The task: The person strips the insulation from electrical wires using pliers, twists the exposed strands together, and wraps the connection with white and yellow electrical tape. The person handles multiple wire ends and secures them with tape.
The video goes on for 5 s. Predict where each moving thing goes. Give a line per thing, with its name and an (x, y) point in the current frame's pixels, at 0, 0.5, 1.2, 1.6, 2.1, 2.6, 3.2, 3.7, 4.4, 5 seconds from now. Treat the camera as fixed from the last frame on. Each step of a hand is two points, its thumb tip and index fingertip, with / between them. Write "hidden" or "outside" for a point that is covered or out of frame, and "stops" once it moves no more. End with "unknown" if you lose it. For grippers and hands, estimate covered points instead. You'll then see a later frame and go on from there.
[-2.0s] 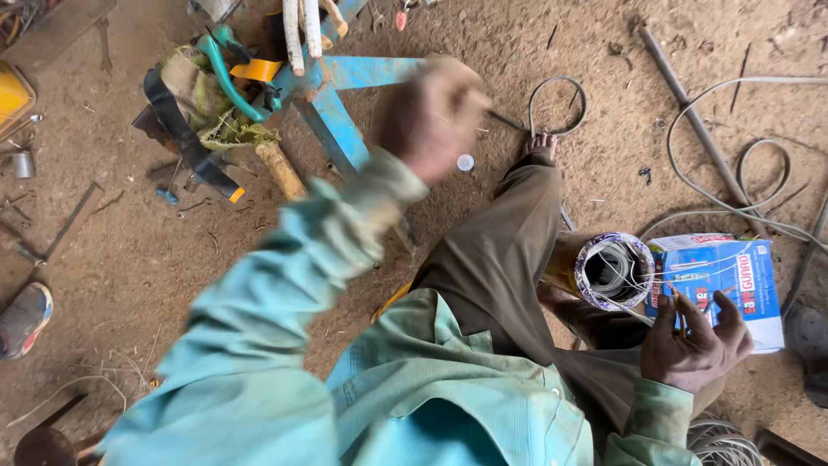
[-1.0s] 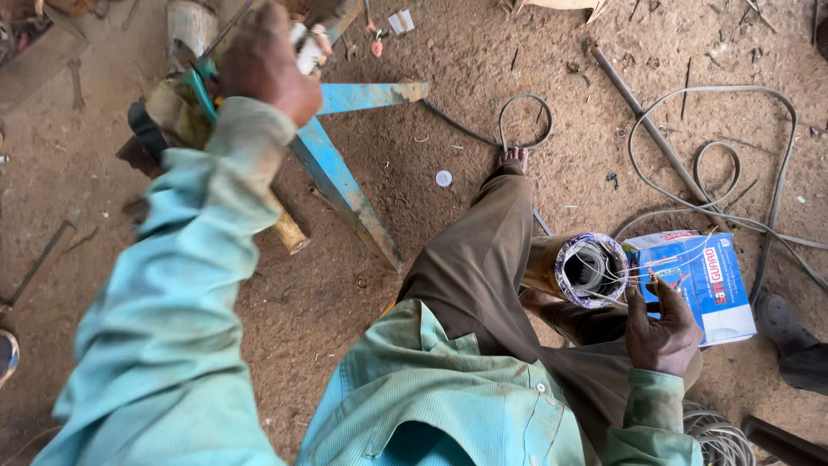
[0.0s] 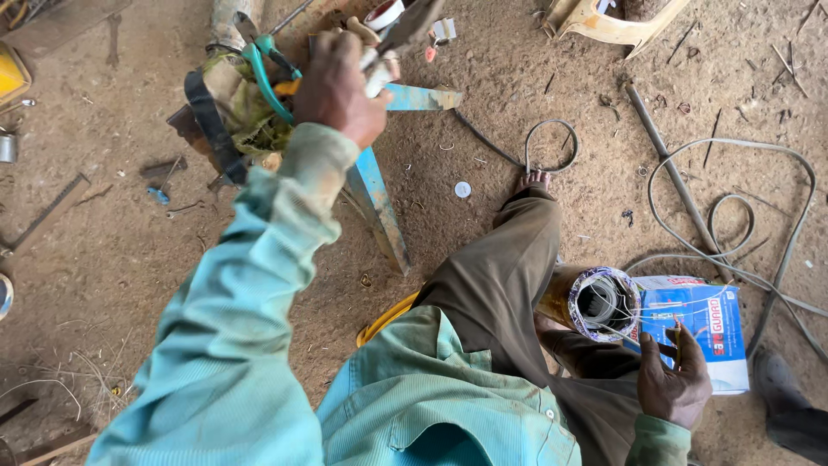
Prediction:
white-handled combination pliers: (384, 56) (255, 22) outside (507, 280) (520, 299) (668, 228) (662, 245) (673, 235) (598, 269) (655, 252)
green-handled wire cutters: (264, 70) (283, 59) outside (499, 310) (450, 349) stops
grey cable with yellow, blue and white cores: (678, 334) (693, 326) (688, 322) (698, 329) (729, 334) (760, 325) (748, 334) (769, 326) (731, 336) (719, 345)
left hand: (381, 88)/(353, 51) (267, 62)/(239, 36) outside (516, 285)/(522, 264) (534, 326)/(536, 295) (636, 211)/(651, 203) (631, 221)/(662, 216) (654, 213)/(659, 206) (588, 276)/(568, 263) (620, 232)/(673, 215)
right hand: (646, 336)/(677, 326) (657, 324)/(694, 312) (653, 320)/(688, 310) (675, 328)/(691, 317) (705, 313)/(722, 301) (718, 298)/(727, 287) (701, 307)/(714, 293) (719, 295)/(734, 286) (682, 313)/(697, 306) (679, 315)/(690, 306)

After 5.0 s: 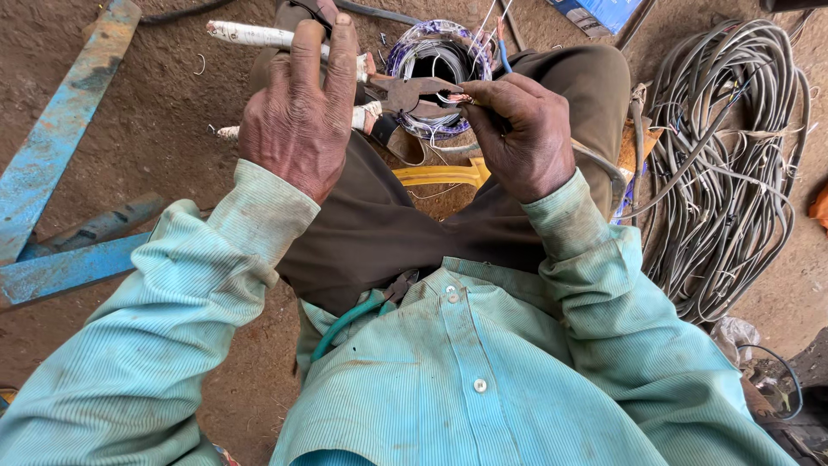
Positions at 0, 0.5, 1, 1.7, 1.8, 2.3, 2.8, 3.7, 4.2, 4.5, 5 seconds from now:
white-handled combination pliers: (365, 91) (365, 89) (354, 150) (368, 116) (369, 131) (333, 270) (313, 317) (265, 287) (430, 104) (441, 37) (465, 15)
green-handled wire cutters: (364, 311) (364, 311) (364, 311) (364, 311) (364, 311) (364, 311) (364, 311) (352, 273) (546, 187) (532, 144) (658, 76)
grey cable with yellow, blue and white cores: (517, 111) (520, 111) (520, 127) (520, 123) (518, 124) (532, 127) (553, 125) (553, 125) (553, 125) (553, 125) (553, 109)
left hand: (332, 87)/(331, 21) (343, 70)/(328, 56) (338, 174)/(320, 158) (339, 108)/(328, 94) (352, 142)/(331, 125) (339, 307)/(319, 304) (339, 350)/(324, 342) (320, 328)/(307, 298) (462, 146)/(446, 117) (480, 68)/(464, 55) (490, 39)/(468, 19)
right hand: (467, 107)/(466, 87) (467, 100)/(471, 89) (465, 124)/(468, 109) (465, 120)/(467, 107) (465, 119)/(464, 106) (487, 127)/(497, 83) (466, 237)/(469, 214) (421, 332)/(407, 271) (503, 215)/(499, 183) (500, 196)/(485, 142) (576, 129)/(625, 26)

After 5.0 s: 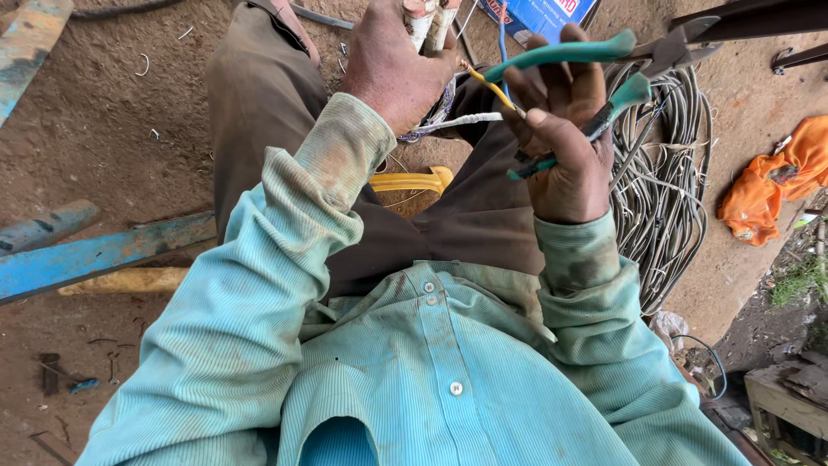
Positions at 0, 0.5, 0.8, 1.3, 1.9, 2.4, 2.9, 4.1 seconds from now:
white-handled combination pliers: (430, 18) (429, 24) (435, 20) (445, 36) (355, 32) (359, 51) (374, 47) (400, 55)
green-handled wire cutters: (602, 80) (535, 61) (537, 85) (521, 120) (459, 63) (453, 72) (456, 72) (449, 104)
grey cable with yellow, blue and white cores: (512, 109) (499, 96) (496, 92) (511, 129) (476, 66) (437, 75) (484, 75) (489, 101)
left hand: (454, 42)/(432, 22) (453, 65)/(438, 45) (459, 55)/(440, 24) (465, 62)/(445, 36) (389, 27)/(365, 11) (394, 61)/(376, 48) (407, 59)/(390, 52) (424, 65)/(411, 53)
right hand: (538, 122)/(574, 32) (481, 109)/(502, 43) (485, 126)/(498, 89) (471, 154)/(464, 114) (415, 115)/(412, 45) (426, 119)/(413, 97) (427, 115)/(437, 99) (406, 145)/(403, 98)

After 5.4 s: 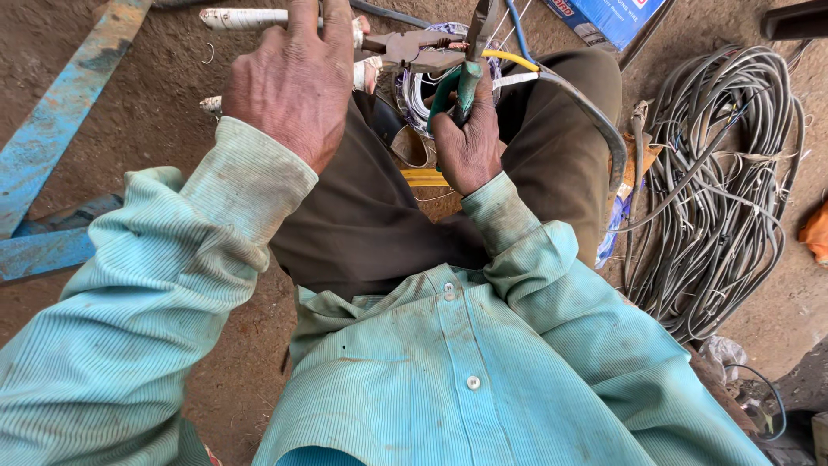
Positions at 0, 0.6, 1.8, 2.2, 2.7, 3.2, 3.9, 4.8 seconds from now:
white-handled combination pliers: (362, 54) (362, 33) (368, 42) (359, 144) (347, 103) (370, 73) (373, 62) (363, 93)
green-handled wire cutters: (467, 75) (463, 67) (469, 82) (463, 124) (472, 105) (476, 96) (478, 102) (476, 113)
grey cable with yellow, blue and white cores: (538, 71) (539, 63) (541, 65) (535, 86) (542, 83) (548, 84) (549, 84) (546, 94)
left hand: (326, 63)/outside (327, 29)/outside (329, 34)/(319, 15) (366, 196)/(339, 207) (318, 122)/(304, 93) (335, 93)/(326, 8) (356, 62)/(329, 30) (329, 111)/(323, 31)
right hand: (446, 123)/(467, 65) (440, 110)/(460, 48) (450, 117)/(463, 52) (460, 140)/(456, 84) (455, 132)/(459, 80) (458, 125)/(479, 68) (460, 131)/(480, 70) (457, 144)/(460, 95)

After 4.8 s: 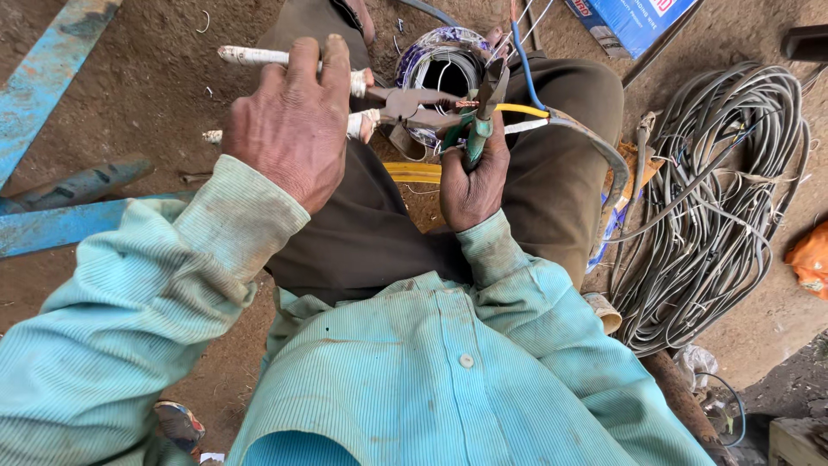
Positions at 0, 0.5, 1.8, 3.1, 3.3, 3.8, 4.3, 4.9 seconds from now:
white-handled combination pliers: (362, 104) (367, 101) (371, 114) (348, 151) (368, 129) (380, 143) (368, 157) (366, 164)
green-handled wire cutters: (477, 127) (480, 130) (484, 136) (481, 142) (482, 139) (480, 143) (477, 145) (474, 150)
grey cable with yellow, blue and white cores: (550, 116) (549, 117) (546, 118) (534, 95) (539, 103) (541, 109) stops
left hand: (326, 119)/(325, 38) (336, 109)/(324, 78) (353, 127)/(336, 49) (323, 169)/(314, 154) (351, 141)/(334, 105) (379, 160)/(354, 147) (368, 186)/(343, 174) (389, 198)/(340, 212)

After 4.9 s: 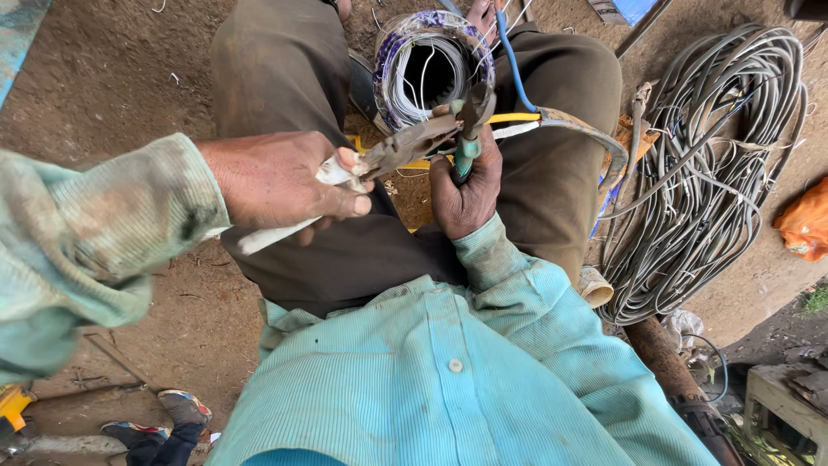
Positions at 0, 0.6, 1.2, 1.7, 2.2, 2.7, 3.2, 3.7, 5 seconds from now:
white-handled combination pliers: (349, 172) (340, 157) (342, 190) (339, 219) (289, 253) outside hidden hidden hidden
green-handled wire cutters: (466, 145) (456, 151) (453, 140) (517, 104) (382, 238) (31, 270) hidden hidden hidden
grey cable with yellow, blue and white cores: (541, 118) (530, 123) (524, 131) (541, 153) (374, 378) (374, 378) (552, 162) (517, 201) (485, 156)
left hand: (376, 209)/(325, 224) (342, 199)/(271, 206) (362, 213)/(336, 243) (342, 258)/(329, 242) (328, 283)/(348, 253) outside unknown
right hand: (442, 159)/(452, 112) (441, 166)/(444, 114) (439, 158)/(434, 111) (513, 148)/(499, 119) (393, 276)/(386, 277) (424, 219)/(410, 184) (610, 55)/outside (514, 91)/(508, 61) (501, 83)/(498, 79)

